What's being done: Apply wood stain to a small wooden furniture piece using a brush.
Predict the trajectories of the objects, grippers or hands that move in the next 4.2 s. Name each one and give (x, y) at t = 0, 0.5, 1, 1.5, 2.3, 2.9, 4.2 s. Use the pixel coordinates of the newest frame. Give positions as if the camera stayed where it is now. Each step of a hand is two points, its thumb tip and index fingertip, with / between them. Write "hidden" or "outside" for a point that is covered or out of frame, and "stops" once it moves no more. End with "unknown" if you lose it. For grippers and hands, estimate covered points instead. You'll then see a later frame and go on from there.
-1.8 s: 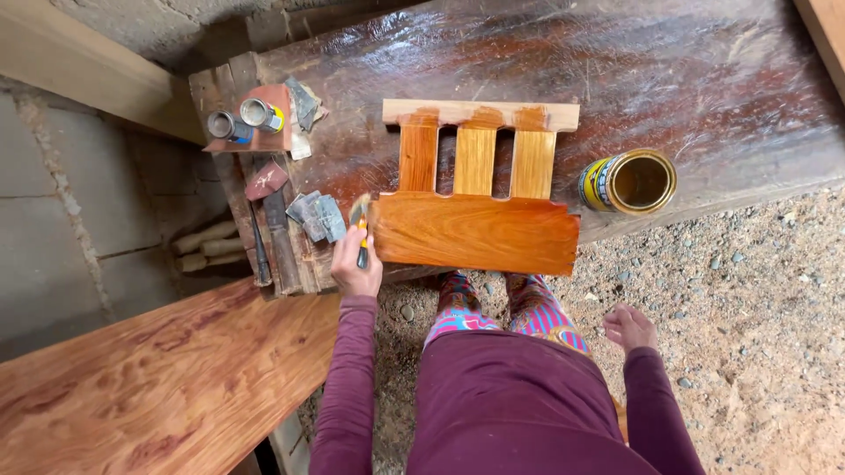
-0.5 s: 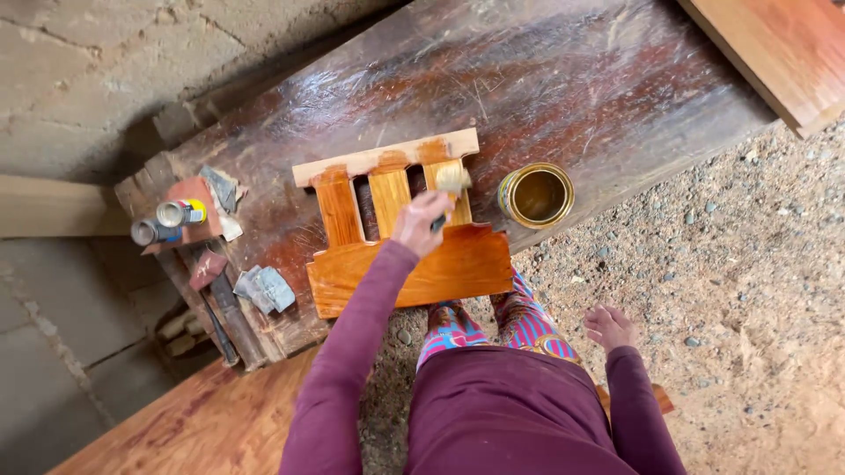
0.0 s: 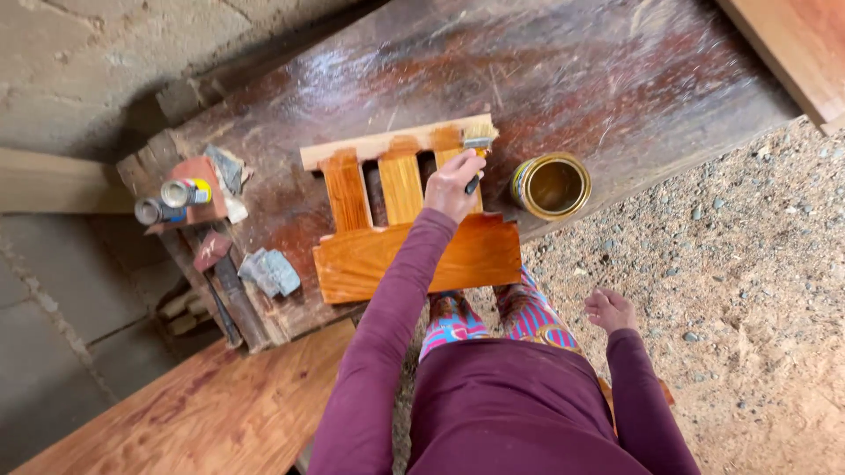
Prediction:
yellow-handled paintbrush: (477, 152) (334, 174) (316, 185) (307, 179) (469, 168) (449, 148) (441, 292)
open yellow can of wood stain: (551, 186) (551, 186) (551, 186) (551, 186) (551, 186) (551, 186) (470, 236)
left hand: (470, 172)/(477, 160) (347, 187)/(347, 172) (325, 197)/(320, 187) (325, 188)/(320, 179) (466, 196)/(470, 178) (467, 174)/(466, 154) (438, 303)/(441, 294)
right hand: (597, 290)/(593, 288) (601, 314)/(600, 312) (604, 301)/(600, 300) (603, 321)/(604, 316) (589, 325)/(591, 322) (556, 244)/(604, 197) (456, 264)/(491, 204)

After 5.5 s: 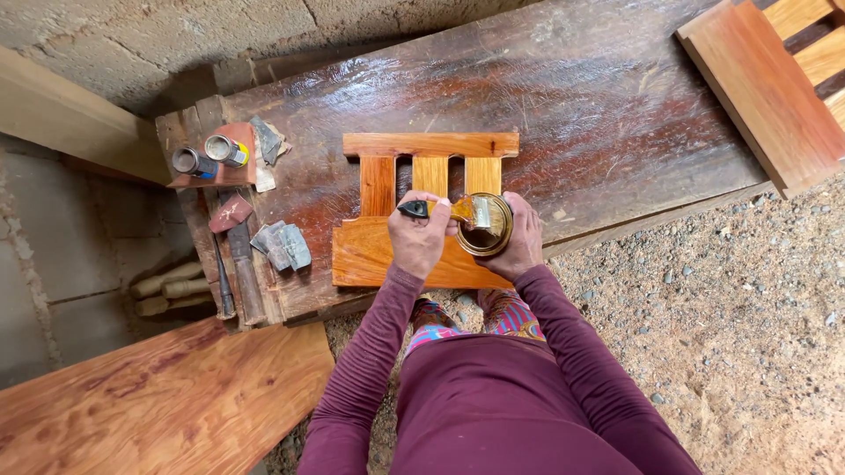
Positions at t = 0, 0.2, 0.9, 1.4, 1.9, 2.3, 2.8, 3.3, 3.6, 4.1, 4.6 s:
yellow-handled paintbrush: (458, 211) (459, 208) (433, 218) (419, 143) (481, 143) (507, 142) (425, 143) (416, 144) (413, 140) (371, 139) (486, 135)
open yellow can of wood stain: (483, 226) (490, 223) (522, 190) (589, 183) (582, 184) stops
left hand: (445, 202)/(440, 204) (442, 202)/(437, 203) (415, 212)/(411, 215) (423, 153)/(418, 141) (485, 156)/(485, 148) (504, 164)/(513, 150) (424, 170)/(428, 155) (419, 176)/(422, 157) (427, 163)/(432, 152) (387, 155)/(386, 146) (495, 173)/(502, 148)
right hand: (476, 246)/(510, 195) (482, 244)/(515, 191) (502, 216)/(544, 162) (560, 195)/(623, 169) (564, 215)/(631, 183) (543, 264)/(539, 262) (529, 278)/(523, 272) (532, 276)/(525, 269) (534, 281)/(528, 274) (570, 274)/(566, 266) (571, 272)/(569, 266)

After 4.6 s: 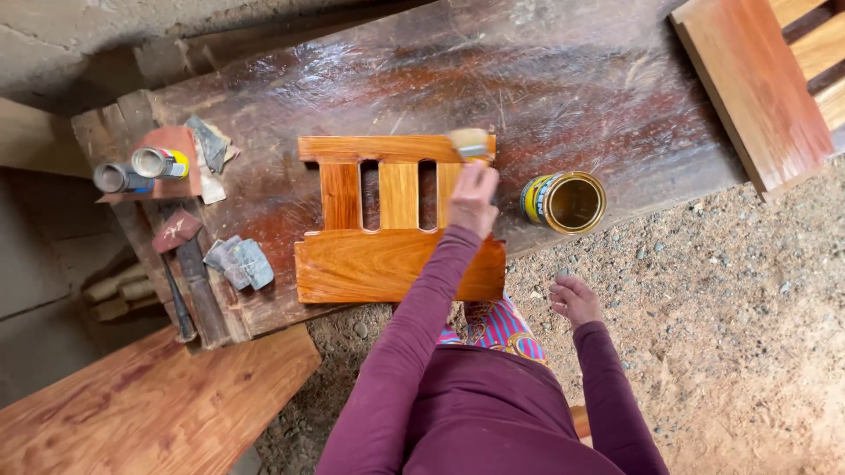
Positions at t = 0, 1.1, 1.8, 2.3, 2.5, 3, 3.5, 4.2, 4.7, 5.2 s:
yellow-handled paintbrush: (475, 156) (398, 266) (306, 345) (297, 344) (287, 349) (266, 235) (288, 214) (302, 215) (314, 195) (313, 205)
slatted wooden furniture panel: (399, 223) (414, 220) (402, 230) (361, 244) (328, 234) (255, 250) (275, 251) (271, 242) (255, 248) (252, 247)
left hand: (484, 197)/(493, 173) (402, 288)/(401, 279) (292, 330)/(281, 303) (285, 328)/(282, 296) (273, 334)/(271, 307) (279, 250)/(265, 238) (295, 222)/(291, 217) (291, 212)/(290, 204) (285, 206)/(297, 205) (292, 214)/(304, 209)
right hand: (558, 288)/(556, 279) (519, 290)/(515, 278) (524, 292)/(520, 300) (529, 270)/(535, 291) (493, 238)/(514, 250) (380, 269)/(397, 270) (392, 277)/(402, 275) (377, 281)/(382, 279) (386, 276)/(385, 273) (414, 272)/(403, 260)

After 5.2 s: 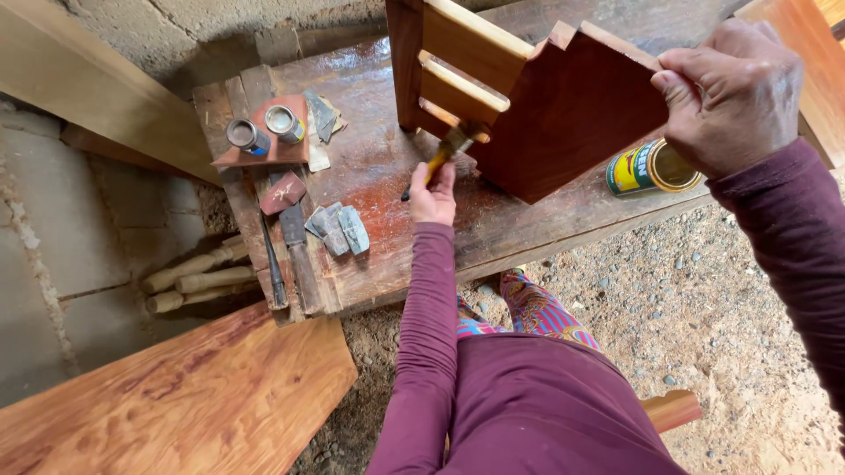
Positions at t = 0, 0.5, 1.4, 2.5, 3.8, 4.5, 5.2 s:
yellow-handled paintbrush: (440, 156) (434, 144) (407, 136) (423, 88) (436, 130) (437, 83) (424, 89)
slatted wooden furniture panel: (519, 92) (518, 93) (512, 89) (506, 77) (512, 95) (511, 78) (514, 86)
left hand: (420, 164)/(429, 162) (436, 158)/(441, 148) (402, 150)/(398, 145) (429, 93)/(422, 83) (420, 132)/(419, 130) (446, 126)/(449, 107) (431, 86)/(424, 72)
right hand: (672, 93)/(667, 80) (660, 82)/(663, 77) (689, 65)/(682, 57) (638, 67)/(645, 68) (640, 81)/(642, 74) (649, 78)/(648, 67) (651, 74)/(651, 65)

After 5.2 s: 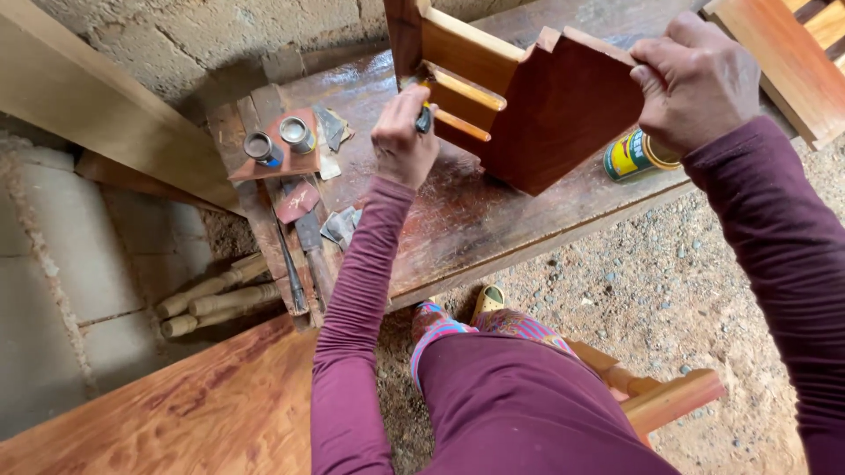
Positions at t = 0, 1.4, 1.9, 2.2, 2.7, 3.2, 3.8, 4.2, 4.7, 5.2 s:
yellow-handled paintbrush: (425, 106) (469, 51) (462, 67) (446, 29) (449, 42) (458, 104) (498, 215) (446, 191) (327, 209) (302, 218)
slatted wooden furniture panel: (511, 95) (519, 97) (524, 95) (528, 94) (533, 91) (539, 81) (518, 88) (520, 89) (513, 101) (590, 107)
left hand: (431, 102)/(424, 89) (473, 46)/(465, 43) (464, 75)/(461, 67) (465, 60)/(465, 33) (455, 48)/(451, 37) (449, 121)/(444, 108) (498, 218)/(495, 214) (447, 199)/(442, 189) (316, 224)/(310, 216) (279, 241)/(277, 233)
right hand: (639, 74)/(638, 66) (640, 73)/(637, 67) (637, 70)/(637, 66) (635, 73)/(638, 68) (639, 71)/(642, 66) (662, 50)/(662, 43) (687, 41)/(676, 39) (651, 57)/(649, 39) (635, 103)/(636, 81) (711, 77)/(708, 67)

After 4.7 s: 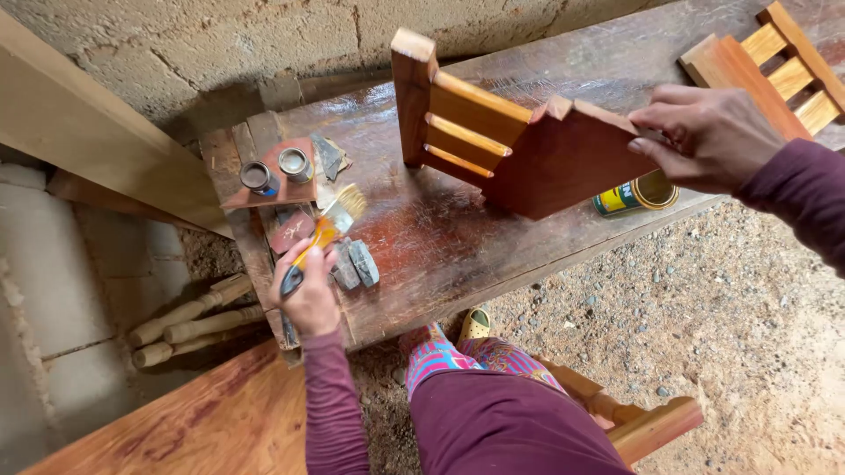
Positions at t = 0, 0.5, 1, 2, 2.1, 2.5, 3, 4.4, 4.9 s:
yellow-handled paintbrush: (325, 234) (299, 243) (386, 178) (603, 153) (581, 193) (576, 190) (571, 150) (525, 210) (535, 207)
slatted wooden furniture panel: (519, 139) (588, 148) (600, 153) (619, 148) (618, 148) (610, 149) (597, 160) (566, 163) (561, 159)
left hand: (313, 248)/(307, 240) (276, 267)/(272, 257) (363, 190)/(362, 177) (578, 171)/(600, 149) (562, 189)/(591, 171) (559, 190)/(582, 175) (556, 173)/(562, 151) (514, 223)/(532, 204) (526, 243)/(542, 228)
right hand: (636, 150)/(636, 130) (699, 130)/(697, 120) (723, 100)/(719, 93) (712, 73)/(721, 48) (714, 69)/(745, 27) (706, 71)/(715, 67) (684, 81)/(696, 47) (617, 61)/(627, 67) (615, 60)/(623, 76)

